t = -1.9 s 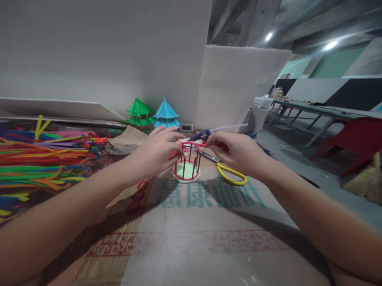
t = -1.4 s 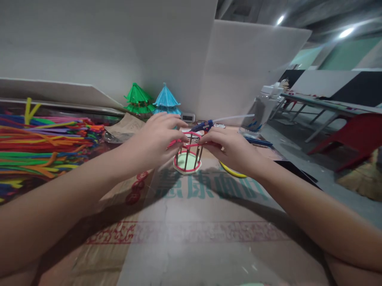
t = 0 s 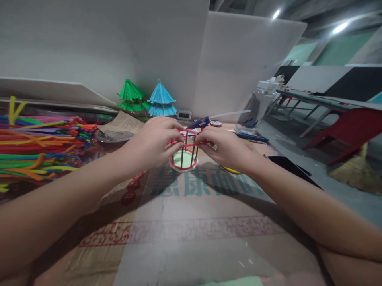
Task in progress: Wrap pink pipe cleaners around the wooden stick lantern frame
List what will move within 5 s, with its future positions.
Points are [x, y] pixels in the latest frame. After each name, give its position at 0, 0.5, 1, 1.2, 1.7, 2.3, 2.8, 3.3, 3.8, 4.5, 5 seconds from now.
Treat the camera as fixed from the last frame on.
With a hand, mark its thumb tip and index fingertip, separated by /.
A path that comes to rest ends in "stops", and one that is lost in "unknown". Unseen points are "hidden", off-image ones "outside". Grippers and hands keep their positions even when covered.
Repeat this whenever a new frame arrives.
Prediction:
pink pipe cleaner: [193, 145] [192, 145] [192, 146] [192, 145] [201, 133] [214, 140] [219, 115] [215, 92] [187, 54] [204, 115] [207, 120]
scissors with yellow and red handles: [226, 168] [226, 168] [226, 168] [226, 168] [226, 168] [226, 168] [226, 168] [219, 150] [225, 132] [219, 154] [220, 160]
left hand: [185, 142]/[182, 145] [186, 143]/[182, 146] [185, 143]/[182, 146] [185, 143]/[181, 145] [191, 144]/[202, 135] [202, 158]/[225, 132] [191, 127]/[186, 136] [182, 112]/[176, 121] [163, 89]/[160, 104] [188, 130]/[181, 137] [190, 139]/[182, 144]
right hand: [199, 143]/[196, 148] [199, 143]/[196, 149] [197, 145]/[195, 149] [197, 144]/[196, 148] [203, 136]/[203, 140] [221, 129]/[223, 135] [241, 112]/[242, 103] [226, 161]/[224, 155] [226, 142]/[221, 131] [217, 178]/[204, 161] [218, 184]/[203, 163]

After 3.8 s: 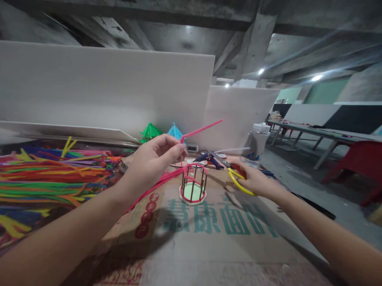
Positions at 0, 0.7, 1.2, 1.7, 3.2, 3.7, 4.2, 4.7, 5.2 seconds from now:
pink pipe cleaner: [201, 130] [212, 159] [214, 164] [214, 163] [194, 161] [202, 160] [210, 180] [217, 200] [217, 200]
short pink pipe cleaner piece: hidden hidden hidden [201, 167] [189, 161] [189, 160] [192, 165] stops
scissors with yellow and red handles: [229, 168] [225, 189] [226, 195] [226, 191] [222, 187] stops
left hand: [186, 145]/[182, 152] [200, 170]/[194, 174] [202, 177]/[195, 180] [202, 172]/[196, 176] [189, 161]/[188, 165] [189, 160]/[187, 163] [191, 166]/[189, 168] [190, 164]/[187, 166] [188, 161]/[186, 164]
right hand: [231, 176]/[226, 165] [224, 211]/[213, 195] [226, 216]/[212, 197] [215, 206]/[212, 189] [199, 164]/[199, 162] [215, 149]/[216, 150] [220, 165]/[228, 171] [205, 172]/[206, 174] [202, 173]/[201, 172]

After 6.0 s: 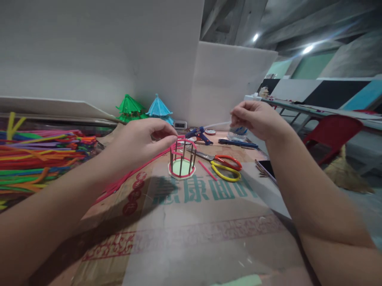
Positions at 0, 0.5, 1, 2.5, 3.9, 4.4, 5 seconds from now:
short pink pipe cleaner piece: [178, 139] [185, 145] [185, 151] stops
left hand: [177, 138]/[175, 141] [184, 146]/[178, 150] [185, 152]/[179, 154] stops
right hand: [227, 110]/[233, 117] [209, 124]/[209, 127] [187, 149]/[186, 151] [188, 150]/[187, 156] [187, 151]/[190, 155] stops

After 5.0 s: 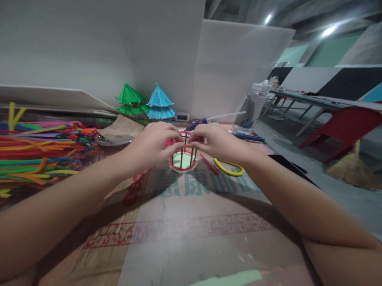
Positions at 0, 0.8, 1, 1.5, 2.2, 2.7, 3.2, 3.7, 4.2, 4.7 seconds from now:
blue hot glue gun: [197, 124] [197, 124] [197, 124] [197, 124] [201, 122] [224, 123] [206, 157] [201, 162] stops
left hand: [185, 145]/[181, 147] [185, 145]/[180, 148] [185, 144]/[184, 147] [160, 130]/[159, 140] [169, 147]/[169, 153] [170, 146]/[167, 154] [155, 137]/[157, 143] [158, 138]/[160, 147] stops
right hand: [188, 144]/[191, 146] [191, 145]/[190, 147] [189, 143]/[189, 148] [209, 131]/[214, 136] [202, 129]/[203, 126] [216, 139]/[217, 145] [204, 167]/[202, 167] [199, 168]/[205, 175] [197, 168]/[207, 173] [197, 168]/[206, 171]

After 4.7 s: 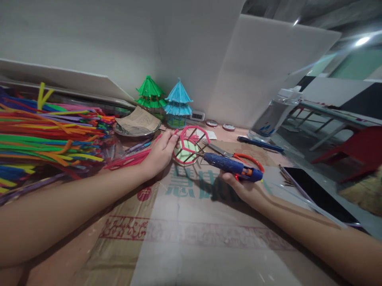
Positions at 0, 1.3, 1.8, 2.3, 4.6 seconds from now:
blue hot glue gun: [230, 165] [231, 166] [229, 165] [241, 157] [237, 119]
right hand: [218, 171]/[225, 176] [219, 172]/[224, 175] [218, 170]/[219, 168] [231, 163]/[221, 162] [229, 124]/[227, 134]

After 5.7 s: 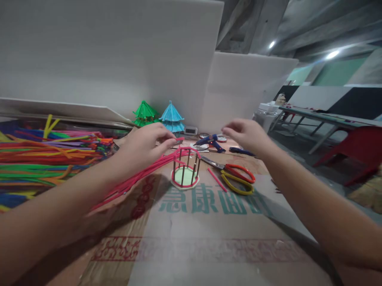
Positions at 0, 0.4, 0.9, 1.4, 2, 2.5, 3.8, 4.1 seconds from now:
short pink pipe cleaner piece: [180, 140] [188, 144] [190, 153] [184, 161] [183, 163] [185, 161] hidden hidden
left hand: [178, 139]/[175, 143] [188, 142]/[182, 148] [187, 153]/[182, 155] [179, 160]/[181, 160] [180, 160]/[181, 161] [177, 158]/[178, 161] [188, 162]/[187, 160] [189, 161]/[188, 162]
right hand: [222, 131]/[221, 134] [189, 138]/[190, 143] [192, 150]/[193, 156] [190, 156]/[189, 162] [187, 157]/[188, 164] [199, 149]/[206, 158] [190, 175]/[188, 182] [190, 175]/[188, 182]

